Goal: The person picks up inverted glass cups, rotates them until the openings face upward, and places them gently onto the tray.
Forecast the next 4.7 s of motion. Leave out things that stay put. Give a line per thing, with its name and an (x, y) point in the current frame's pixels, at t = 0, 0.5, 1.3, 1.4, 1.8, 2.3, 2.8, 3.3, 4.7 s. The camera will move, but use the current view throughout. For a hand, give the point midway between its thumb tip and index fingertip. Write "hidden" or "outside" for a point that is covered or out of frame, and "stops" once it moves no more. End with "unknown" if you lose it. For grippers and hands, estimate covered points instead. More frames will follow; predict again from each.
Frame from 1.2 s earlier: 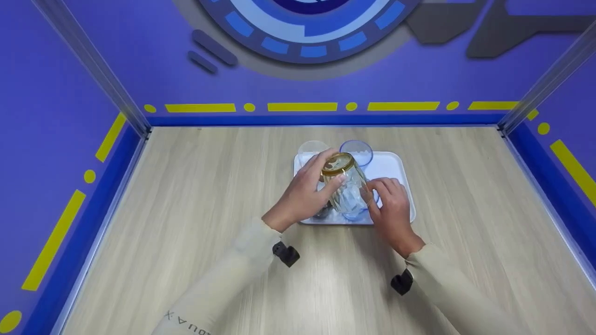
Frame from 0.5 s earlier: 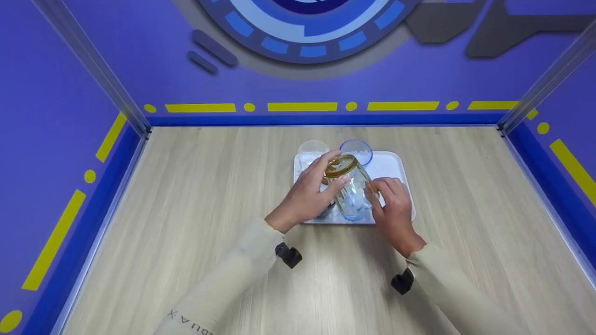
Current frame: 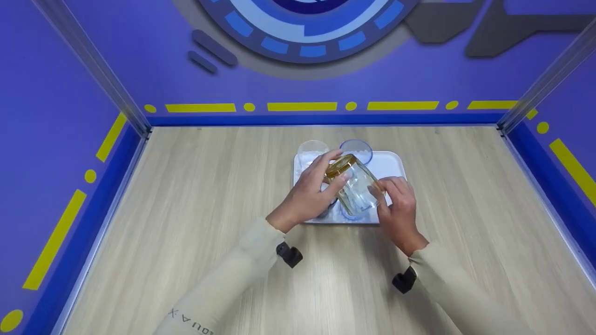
amber glass cup: (355, 181) (360, 182) (382, 167) (384, 164) (394, 162) (402, 162) (406, 164) (404, 167) (392, 171)
left hand: (348, 167) (347, 165) (343, 167) (343, 168) (343, 171) (340, 177) (338, 179) (337, 182) (334, 191)
right hand: (375, 190) (383, 190) (403, 183) (405, 184) (416, 184) (429, 183) (434, 183) (432, 185) (414, 184)

